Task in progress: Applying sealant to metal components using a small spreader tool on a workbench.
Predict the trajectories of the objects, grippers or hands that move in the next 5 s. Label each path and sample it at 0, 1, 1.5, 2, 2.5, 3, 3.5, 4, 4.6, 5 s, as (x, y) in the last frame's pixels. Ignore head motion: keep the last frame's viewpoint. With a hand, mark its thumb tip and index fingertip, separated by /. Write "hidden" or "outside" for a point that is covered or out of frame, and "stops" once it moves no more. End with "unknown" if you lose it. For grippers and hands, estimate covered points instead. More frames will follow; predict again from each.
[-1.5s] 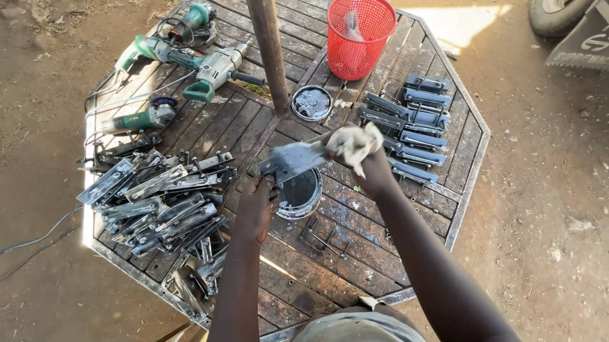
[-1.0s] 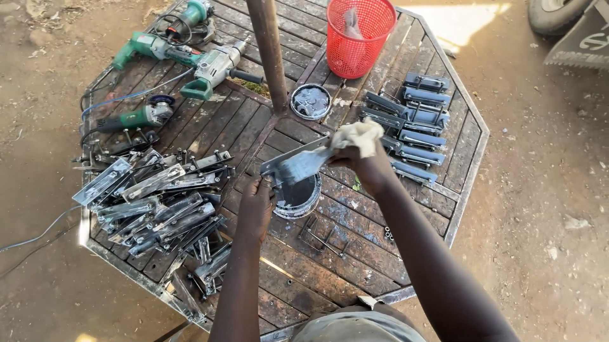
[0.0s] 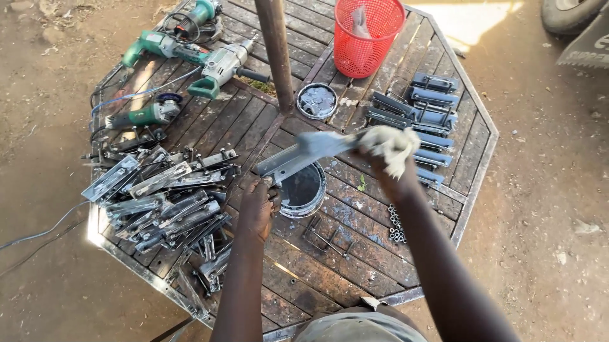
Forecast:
grey paint-coated brush: (338, 143) (313, 175) (339, 171) (367, 171) (373, 172) (374, 194) (362, 226) (362, 223) (371, 220) (371, 220)
off-white rag: (390, 146) (373, 138) (412, 148) (422, 123) (418, 134) (414, 181) (401, 221) stops
metal angle bracket with holes: (288, 161) (288, 189) (297, 192) (323, 219) (322, 211) (308, 207) (327, 229) (301, 214) (264, 245) (258, 237)
left hand: (271, 179)/(274, 185) (272, 196)/(269, 203) (279, 190)/(277, 194) (301, 223)/(296, 227) (291, 217)/(298, 213) (278, 224)/(277, 218) (301, 248)/(309, 253) (298, 247)/(307, 249) (269, 283)/(279, 281) (269, 273)/(276, 273)
right hand: (378, 141)/(386, 130) (349, 157)/(343, 145) (380, 157)/(372, 147) (398, 147)/(390, 148) (397, 153)/(394, 156) (398, 189)/(399, 189) (396, 227)/(390, 226) (394, 219)/(398, 221) (334, 249)/(341, 246) (348, 241)/(346, 238)

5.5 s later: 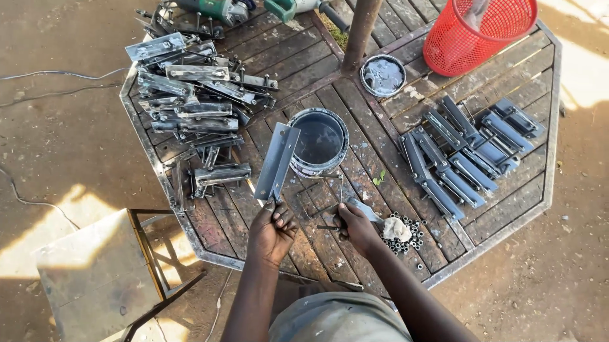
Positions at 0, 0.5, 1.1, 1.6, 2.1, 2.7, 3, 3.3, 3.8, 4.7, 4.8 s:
metal angle bracket with holes: (278, 162) (272, 179) (294, 172) (289, 167) (305, 158) (317, 161) (317, 165) (315, 167) (322, 172) (318, 164) (317, 163)
dark metal strip with two bolts: (312, 199) (313, 195) (329, 204) (346, 181) (344, 167) (354, 171) (356, 174) (355, 173) (361, 178) (368, 182) (368, 180)
left hand: (275, 200)/(277, 205) (268, 215)/(272, 221) (269, 200)/(281, 206) (292, 207)/(291, 212) (304, 202)/(303, 207) (312, 203)/(316, 210) (309, 204)/(314, 214) (312, 208)/(315, 218) (316, 213)/(317, 222) (320, 209)/(328, 213) (321, 209)/(326, 212)
right hand: (342, 204)/(332, 213) (307, 215)/(315, 208) (331, 217)/(330, 207) (358, 183)/(351, 192) (352, 170)/(346, 176) (360, 173)/(351, 179) (361, 176)/(351, 184) (360, 177)/(351, 184) (367, 179)/(356, 187) (380, 183)/(358, 193) (387, 182)/(359, 194)

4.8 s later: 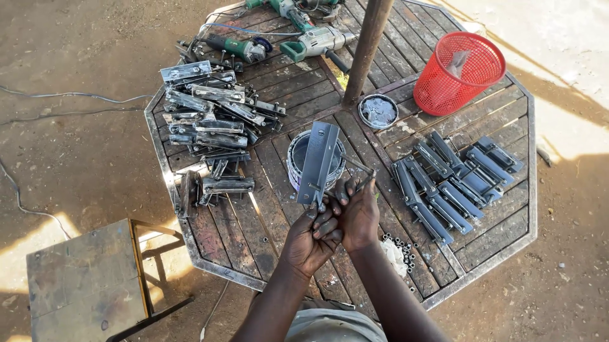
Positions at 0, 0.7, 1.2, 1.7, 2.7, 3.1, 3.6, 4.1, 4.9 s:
metal angle bracket with holes: (318, 163) (301, 157) (305, 151) (311, 149) (322, 169) (309, 202) (311, 197) (311, 205) (312, 203)
dark metal strip with two bolts: (362, 179) (347, 162) (354, 160) (356, 159) (326, 166) (316, 204) (306, 198) (312, 247) (306, 235)
left hand: (319, 205)/(324, 207) (315, 203)/(312, 208) (314, 197)/(312, 203) (315, 197)/(313, 202) (308, 200)/(312, 207) (298, 209)/(303, 218) (290, 201)/(289, 217) (314, 209)/(318, 229) (316, 207)/(314, 226)
right hand: (377, 179)/(354, 189) (365, 162)/(350, 182) (371, 158)/(355, 176) (373, 155)/(360, 176) (350, 169)/(352, 151) (323, 199)/(322, 192) (322, 198)/(321, 210) (316, 213)/(310, 223) (315, 221)/(310, 228)

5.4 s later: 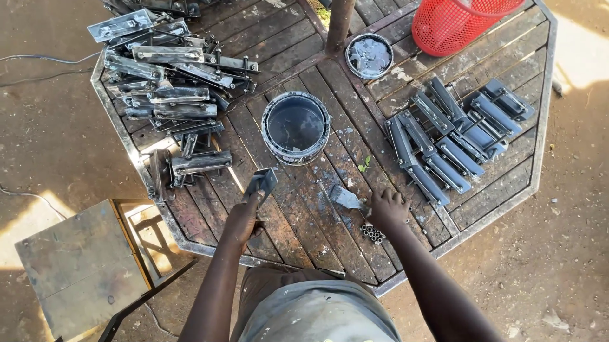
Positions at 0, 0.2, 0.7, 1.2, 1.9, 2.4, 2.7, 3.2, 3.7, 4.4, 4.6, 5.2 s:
grey paint-coated brush: (350, 200) (350, 201) (349, 141) (296, 118) (297, 124) (338, 137) (329, 134) (333, 145) (328, 155) (335, 161) (314, 167) (302, 191)
off-white rag: (387, 201) (388, 189) (392, 152) (310, 110) (305, 111) (367, 155) (367, 129) (365, 166) (363, 172) (369, 176) (348, 186) (329, 211)
metal angle bracket with holes: (260, 186) (260, 184) (252, 172) (245, 172) (246, 178) (252, 164) (266, 145) (259, 140) (259, 140) (250, 157) (265, 169) (272, 174)
dark metal strip with two bolts: (273, 209) (266, 203) (249, 187) (239, 183) (240, 190) (245, 175) (259, 155) (256, 150) (255, 150) hidden hidden hidden
left hand: (263, 194)/(258, 211) (262, 191)/(256, 207) (263, 194)/(222, 182) (253, 197)/(213, 176) (258, 203)/(214, 178) (261, 192)/(218, 160) (277, 169)/(236, 132) (274, 167)/(228, 134) (275, 167)/(227, 134) (259, 165)/(222, 143) (270, 169)/(232, 153) (268, 170)/(243, 147)
right hand: (368, 218)/(376, 197) (372, 218)/(374, 206) (373, 147)/(376, 129) (300, 114)/(308, 110) (294, 119)/(307, 113) (372, 132)/(372, 140) (345, 129)/(351, 133) (368, 146)/(368, 150) (363, 153)/(361, 155) (358, 170)/(361, 164) (331, 189)/(333, 175) (320, 211)/(315, 197)

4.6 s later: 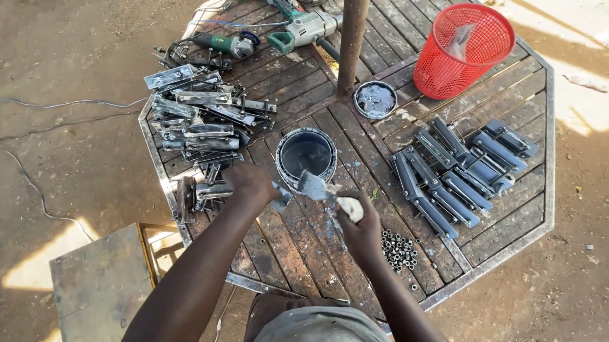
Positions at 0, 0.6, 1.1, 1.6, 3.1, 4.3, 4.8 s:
grey paint-coated brush: (319, 189) (308, 208) (303, 213) (308, 213) (338, 187) (374, 197) (380, 233)
off-white rag: (350, 208) (332, 230) (324, 227) (331, 220) (372, 213) (400, 226) (383, 203)
metal angle bracket with holes: (278, 195) (284, 198) (286, 205) (287, 208) (292, 180) (289, 183) (304, 212)
dark metal strip with two bolts: hidden hidden hidden hidden hidden (284, 193) (293, 214)
left hand: (282, 195)/(250, 180) (280, 195)/(259, 173) (257, 194)/(263, 189) (251, 199)/(260, 192) (296, 185)/(262, 182) (298, 203)/(260, 174) (304, 230)/(277, 205)
right hand: (336, 211)/(337, 199) (325, 231)/(320, 217) (318, 229)/(312, 215) (326, 222)/(319, 210) (368, 199)/(370, 194) (406, 205)/(404, 206) (368, 200)/(370, 200)

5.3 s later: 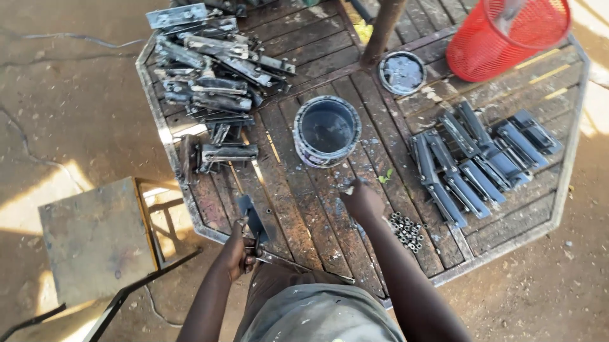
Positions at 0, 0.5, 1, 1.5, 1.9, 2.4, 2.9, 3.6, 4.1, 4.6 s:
grey paint-coated brush: (360, 211) (369, 227) (378, 242) (350, 238) (346, 238) (348, 242) hidden hidden (385, 204) (365, 210)
off-white rag: (348, 190) (353, 205) (338, 218) (345, 199) (337, 199) (333, 204) (328, 207) (328, 211) (449, 188) (413, 189)
metal angle bracket with holes: (252, 219) (283, 211) (284, 221) (287, 195) (292, 193) (296, 194) (295, 199) (296, 206) (292, 199) (296, 191)
dark metal strip with two bolts: (259, 252) (269, 224) (270, 235) (276, 210) (281, 209) (284, 210) (283, 212) (282, 217) hidden hidden
shiny metal strip with two bolts: (341, 217) (341, 217) (334, 214) (322, 199) (313, 199) (307, 196) (301, 201) (296, 204) (294, 203) (299, 187)
left hand: (242, 218)/(261, 244) (264, 207)/(284, 230) (268, 215)/(287, 240) (270, 192)/(295, 219) (274, 190)/(297, 218) (277, 189)/(297, 217) (275, 192)/(295, 219) (275, 197)/(300, 220) (269, 198)/(302, 215) (275, 196)/(300, 206)
right hand: (338, 196)/(347, 190) (345, 211)/(347, 207) (336, 226)/(338, 221) (327, 208)/(329, 201) (319, 206)/(320, 200) (317, 209)/(316, 206) (315, 210)/(313, 206) (302, 226)/(313, 193) (436, 191)/(436, 161) (396, 191)/(399, 169)

